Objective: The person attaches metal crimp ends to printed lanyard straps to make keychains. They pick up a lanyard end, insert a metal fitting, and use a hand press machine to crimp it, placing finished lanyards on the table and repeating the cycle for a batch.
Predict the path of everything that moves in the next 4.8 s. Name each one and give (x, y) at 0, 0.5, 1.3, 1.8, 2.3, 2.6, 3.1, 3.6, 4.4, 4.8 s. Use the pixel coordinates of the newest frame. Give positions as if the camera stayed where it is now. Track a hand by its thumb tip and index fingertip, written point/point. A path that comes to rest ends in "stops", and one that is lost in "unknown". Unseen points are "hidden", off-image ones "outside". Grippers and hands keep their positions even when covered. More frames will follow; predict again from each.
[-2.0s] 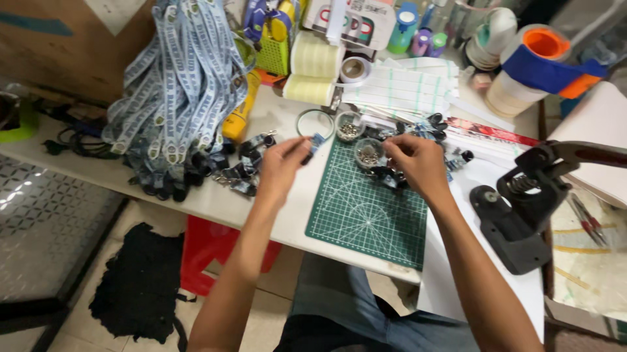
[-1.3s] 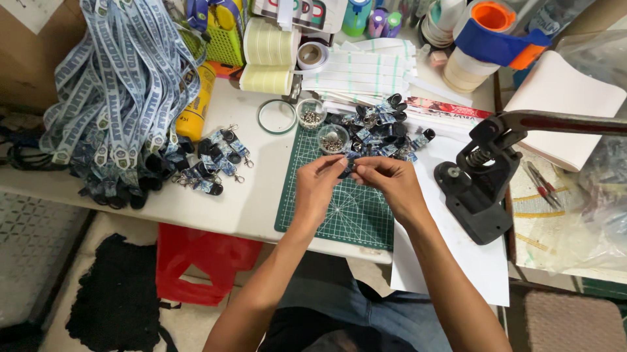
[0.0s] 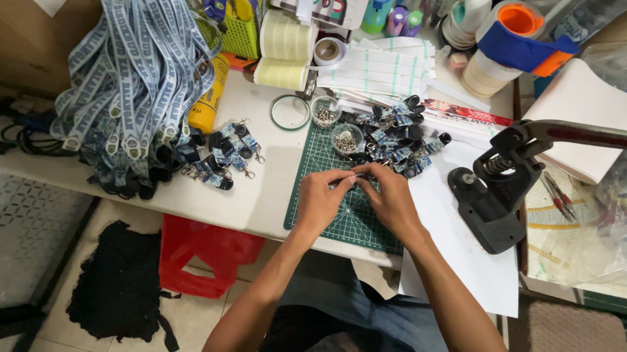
short blue lanyard keychain with black buckle: (357, 177) (307, 163) (303, 154) (339, 156) (359, 164) (366, 167) (367, 171) (406, 191) (442, 149) (460, 170)
left hand: (355, 178)/(353, 173) (312, 168)/(314, 158) (305, 164)/(296, 159) (337, 166)/(324, 166) (357, 172)/(344, 173) (361, 175)/(349, 176) (362, 178)/(348, 183) (399, 189)/(393, 180) (442, 156)/(441, 146) (455, 167)/(456, 163)
right hand: (358, 182)/(357, 171) (335, 166)/(337, 157) (328, 109)/(331, 105) (354, 166)/(354, 165) (366, 171)/(364, 168) (370, 175)/(368, 162) (367, 179)/(366, 174) (408, 189)/(402, 180) (555, 185)/(554, 178) (482, 170)/(480, 170)

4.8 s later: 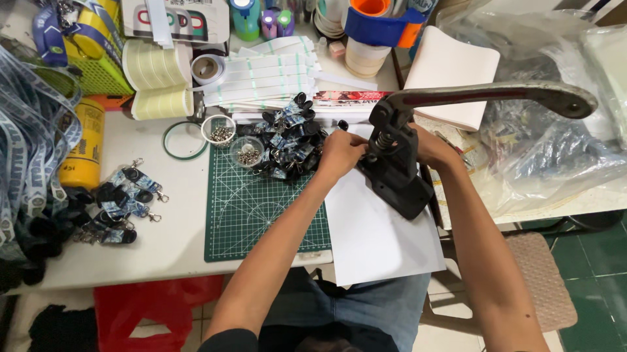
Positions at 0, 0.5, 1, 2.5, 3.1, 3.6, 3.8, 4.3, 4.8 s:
short blue lanyard keychain with black buckle: (368, 149) (370, 153) (366, 157) (370, 155) (370, 155) (370, 155) (367, 153) (369, 152) (341, 159)
left hand: (367, 147)/(367, 142) (371, 155)/(371, 148) (373, 164)/(371, 154) (594, 239)/(584, 168) (547, 242)/(567, 172) (362, 151)/(358, 134) (375, 165)/(370, 140) (367, 155)/(368, 148) (340, 169)/(333, 148)
right hand: (389, 143)/(389, 142) (384, 144)/(386, 143) (391, 148)/(394, 149) (484, 150)/(498, 150) (484, 160)/(495, 171) (480, 73)/(502, 96) (488, 68)/(509, 94) (486, 69)/(502, 98) (473, 64)/(489, 88)

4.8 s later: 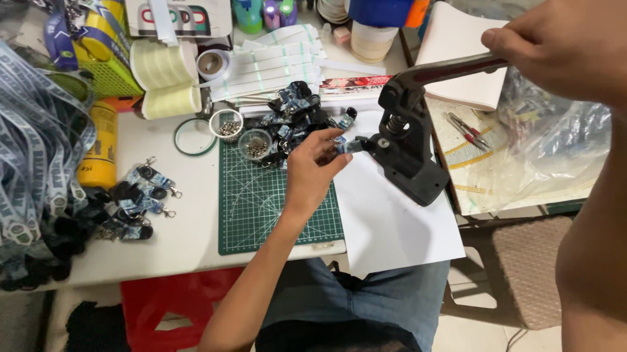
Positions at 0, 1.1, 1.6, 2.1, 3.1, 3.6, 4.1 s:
short blue lanyard keychain with black buckle: (348, 146) (347, 166) (281, 99) hidden hidden hidden hidden
short blue lanyard keychain with black buckle: hidden hidden hidden hidden (183, 165) (245, 176) (293, 173)
left hand: (349, 157)/(341, 137) (341, 181)/(338, 164) (294, 102)/(285, 91) (145, 135)/(142, 129) (185, 173)/(176, 169) (246, 180)/(245, 175) (292, 182)/(292, 173)

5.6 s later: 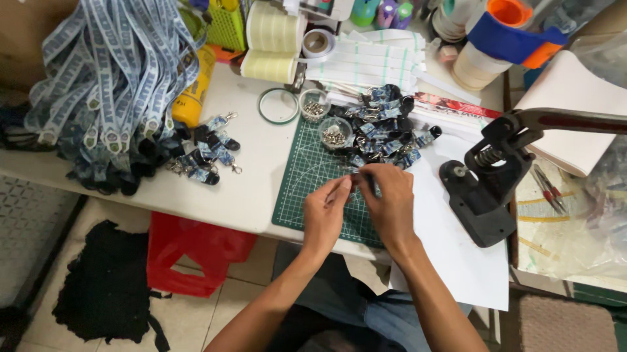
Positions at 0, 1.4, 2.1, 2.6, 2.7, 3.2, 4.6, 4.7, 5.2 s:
short blue lanyard keychain with black buckle: (356, 179) (298, 164) (335, 163) (359, 170) (366, 174) (420, 198) (454, 165) (453, 168) (451, 174)
left hand: (345, 180)/(352, 177) (290, 165)/(294, 160) (330, 172)/(327, 163) (355, 178)/(353, 168) (362, 182)/(361, 173) (412, 192)/(417, 190) (452, 177)/(454, 165) (453, 179)/(451, 168) (458, 183)/(454, 169)
right hand: (359, 179)/(363, 170) (318, 109)/(319, 106) (341, 168)/(341, 165) (365, 176)/(367, 167) (372, 180)/(374, 173) (435, 204)/(432, 195) (479, 168)/(477, 168) (479, 167)/(476, 166) (478, 174)/(477, 172)

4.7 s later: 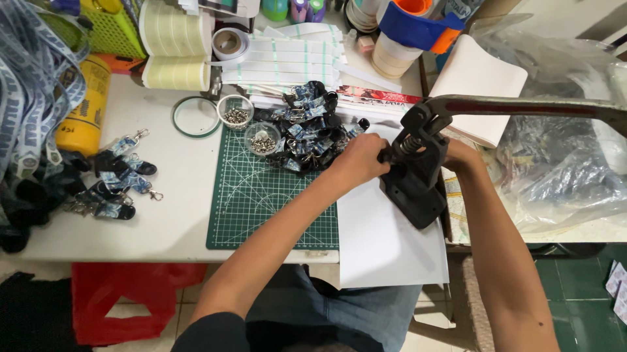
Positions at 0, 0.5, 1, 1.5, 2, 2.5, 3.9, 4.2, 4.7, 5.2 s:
short blue lanyard keychain with black buckle: (385, 154) (384, 161) (390, 165) (390, 169) (390, 159) (390, 159) (358, 134) (317, 101) hidden hidden
left hand: (386, 165)/(384, 155) (392, 169)/(386, 156) (394, 171)/(390, 159) (392, 173)/(389, 163) (551, 210)/(561, 156) (529, 261)/(539, 225) (359, 142)/(359, 119) (326, 113)/(326, 86) (182, 100)/(170, 77) (85, 156)/(81, 147)
right hand: (408, 150)/(406, 149) (409, 157)/(408, 154) (530, 111)/(522, 111) (498, 165)/(510, 181) (483, 163)/(504, 171) (468, 174)/(481, 175) (480, 99)/(501, 82) (492, 55)/(513, 37) (342, 121)/(340, 109) (249, 116)/(241, 112)

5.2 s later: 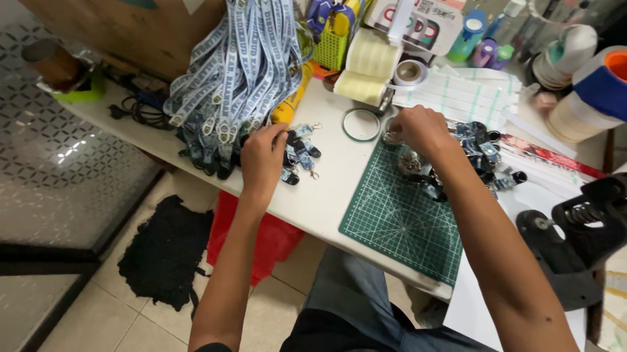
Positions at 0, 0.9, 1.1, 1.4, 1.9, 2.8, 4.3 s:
short blue lanyard keychain with black buckle: (301, 131) (311, 126) (341, 133) (361, 167) (367, 172) (385, 191) (407, 198)
left hand: (284, 132)/(283, 125) (309, 129)/(305, 125) (343, 140)/(336, 130) (371, 170)/(369, 165) (375, 174)/(375, 168) (389, 195)/(389, 186) (407, 203)/(410, 192)
right hand: (398, 138)/(393, 132) (417, 140)/(415, 135) (417, 161)/(415, 156) (407, 164)/(409, 166) (408, 155)/(414, 155) (418, 203)/(415, 204) (411, 205)/(414, 192)

